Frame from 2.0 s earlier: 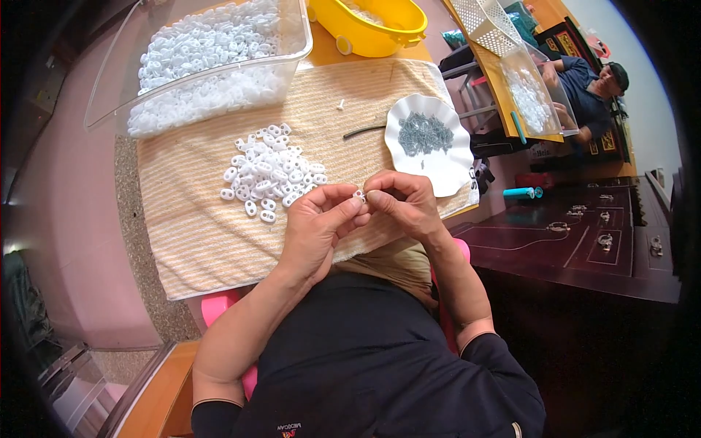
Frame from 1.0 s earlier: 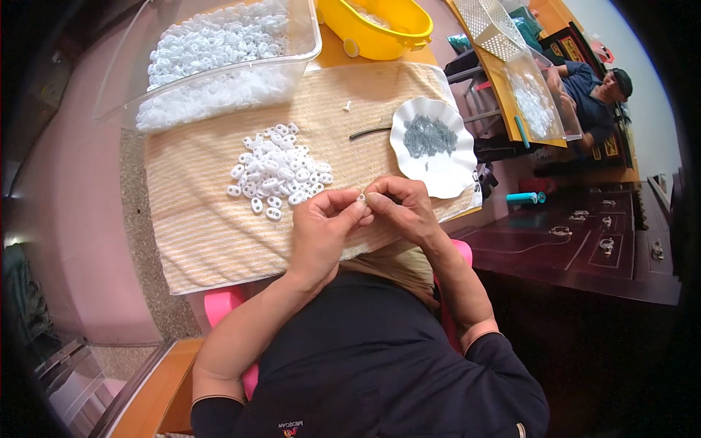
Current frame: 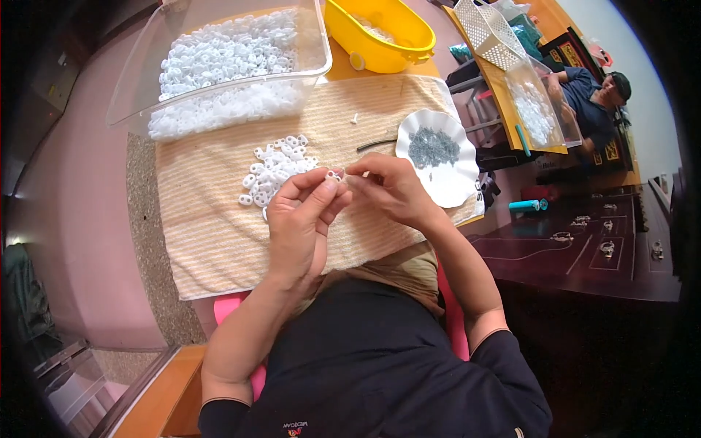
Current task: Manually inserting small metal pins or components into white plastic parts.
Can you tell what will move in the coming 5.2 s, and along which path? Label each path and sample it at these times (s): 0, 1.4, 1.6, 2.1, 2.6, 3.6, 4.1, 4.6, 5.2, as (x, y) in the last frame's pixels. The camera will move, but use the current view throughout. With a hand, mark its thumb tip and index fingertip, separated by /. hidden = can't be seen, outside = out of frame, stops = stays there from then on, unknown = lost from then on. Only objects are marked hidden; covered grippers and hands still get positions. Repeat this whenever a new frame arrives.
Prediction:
small white plastic insert: (333, 176) (318, 167) (319, 168) (327, 172) (341, 181) (345, 189) (346, 189) stops
left hand: (327, 184)/(324, 171) (312, 174)/(310, 162) (312, 175)/(310, 163) (321, 177)/(320, 166) (335, 185)/(334, 177) (341, 192)/(341, 185) (341, 193)/(340, 185) (343, 193)/(343, 186) (345, 195)/(346, 189)
right hand: (356, 178)/(352, 171) (336, 208)/(329, 196) (338, 212)/(336, 203) (355, 196)/(347, 175) (367, 188)/(360, 170) (367, 196)/(358, 173) (367, 194)/(357, 176) (367, 198)/(358, 176) (371, 199)/(361, 176)

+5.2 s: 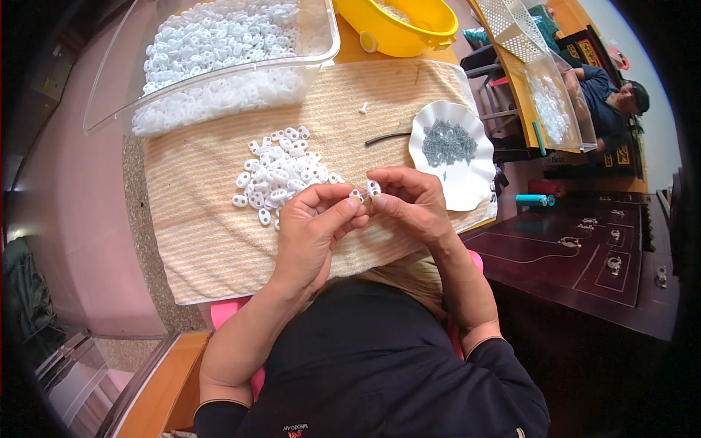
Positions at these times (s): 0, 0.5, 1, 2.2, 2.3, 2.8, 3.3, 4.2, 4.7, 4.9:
small white plastic insert: (356, 196) (357, 197) (358, 198) (362, 198) (362, 198) (366, 196) (370, 199) hidden hidden hidden
white oval two-hole plastic shell: (373, 188) (374, 189) (373, 192) (371, 198) (371, 198) (374, 197) (377, 200) (382, 212) (383, 207) (389, 198)
left hand: (351, 199)/(352, 191) (353, 200)/(351, 190) (355, 202)/(353, 191) (359, 204)/(358, 193) (358, 204)/(358, 194) (358, 202)/(361, 193) (365, 203)/(364, 198) (373, 212)/(368, 213) (375, 210)/(374, 210) (372, 204)/(374, 206)

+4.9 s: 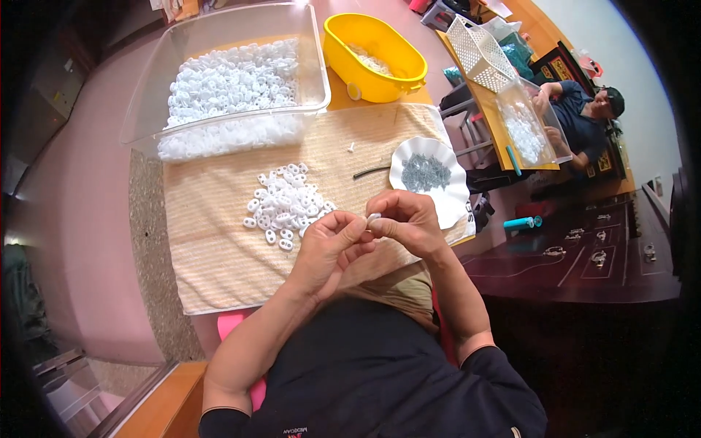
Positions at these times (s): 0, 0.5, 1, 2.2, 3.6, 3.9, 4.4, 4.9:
white oval two-hole plastic shell: (373, 218) (409, 59) hidden hidden hidden hidden hidden hidden
left hand: (359, 222)/(362, 225) (367, 230)/(367, 230) (404, 267)/(400, 266) (411, 277)/(404, 274) (357, 223)/(358, 220) (368, 232)/(369, 229) (371, 236)/(372, 222) (370, 236)/(369, 227)
right hand: (375, 224)/(375, 214) (424, 72)/(427, 59) (363, 210)/(358, 199) (329, 230)/(331, 228) (373, 229)/(371, 225) (381, 233)/(375, 226) (409, 211)/(406, 206) (429, 199)/(428, 192)

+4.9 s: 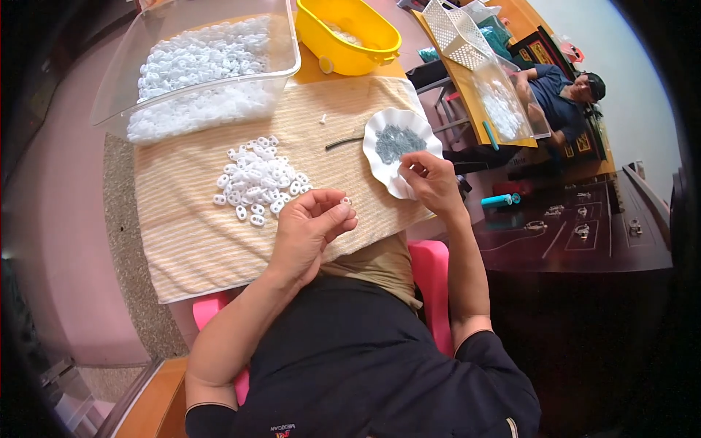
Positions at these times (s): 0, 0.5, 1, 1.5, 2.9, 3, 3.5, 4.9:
small white plastic insert: (346, 201) (346, 203) (345, 202) (346, 202) (359, 214) (358, 214) (356, 218) hidden
left hand: (345, 206)/(343, 197) (344, 206)/(343, 199) (344, 205)/(343, 200) (344, 206)/(341, 200) (352, 206)/(358, 212) (352, 206)/(357, 213) (351, 205)/(358, 211) (331, 183)/(330, 176)
right hand: (405, 170)/(404, 162) (405, 169)/(403, 159) (405, 174)/(402, 167) (401, 173)/(403, 168) (365, 209)/(363, 207) (365, 210)/(364, 208) (364, 211)/(363, 206) (372, 198)/(369, 191)

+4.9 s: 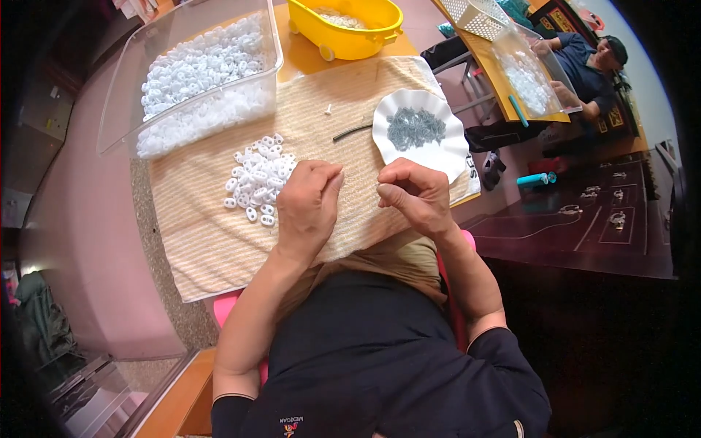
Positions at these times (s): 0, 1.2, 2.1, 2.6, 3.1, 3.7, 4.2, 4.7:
small white plastic insert: hidden (352, 196) (353, 197) (352, 198) (355, 198) (346, 189) (285, 159) (288, 160)
left hand: (339, 177)/(338, 170) (350, 201)/(350, 189) (349, 201)/(351, 192) (350, 202)/(352, 192) (353, 203)/(355, 193) (342, 196)/(343, 186) (279, 168)/(276, 155) (284, 169)/(282, 158)
right hand: (383, 191)/(380, 183) (366, 198)/(361, 194) (365, 198)/(361, 197) (363, 197)/(360, 198) (364, 197)/(357, 197) (368, 192)/(361, 186) (318, 176)/(318, 165) (319, 179)/(323, 172)

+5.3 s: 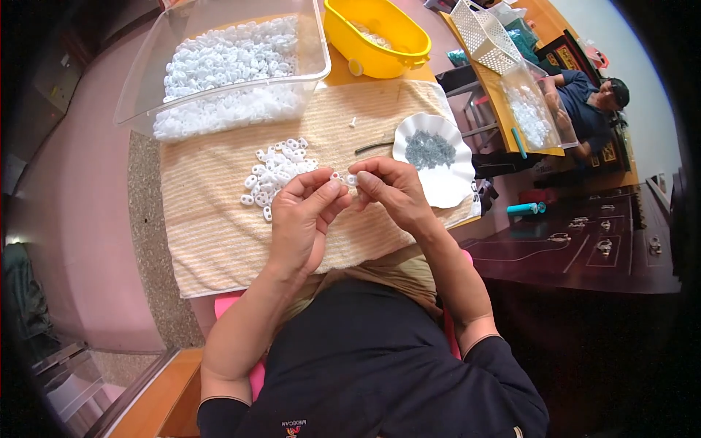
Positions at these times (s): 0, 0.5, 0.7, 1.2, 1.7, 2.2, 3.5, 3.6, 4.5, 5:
small white plastic insert: (336, 177) (339, 180) (341, 183) (345, 189) (348, 193) (349, 194) (354, 196) (354, 196) (356, 200) hidden
white oval two-hole plastic shell: (350, 180) (352, 188) (355, 191) (361, 187) (362, 188) hidden (362, 197) (362, 197) (362, 202) (353, 209)
left hand: (330, 184)/(329, 173) (334, 186)/(333, 177) (335, 189)/(333, 180) (342, 194)/(339, 185) (344, 197)/(344, 189) (345, 198)/(344, 190) (353, 201)/(352, 193) (353, 201)/(353, 192) (356, 204)/(350, 200) (348, 209)/(340, 212)
right hand: (361, 178)/(351, 172) (359, 197)/(347, 181) (360, 199)/(348, 183) (366, 195)/(356, 179) (368, 197)/(358, 180) unknown

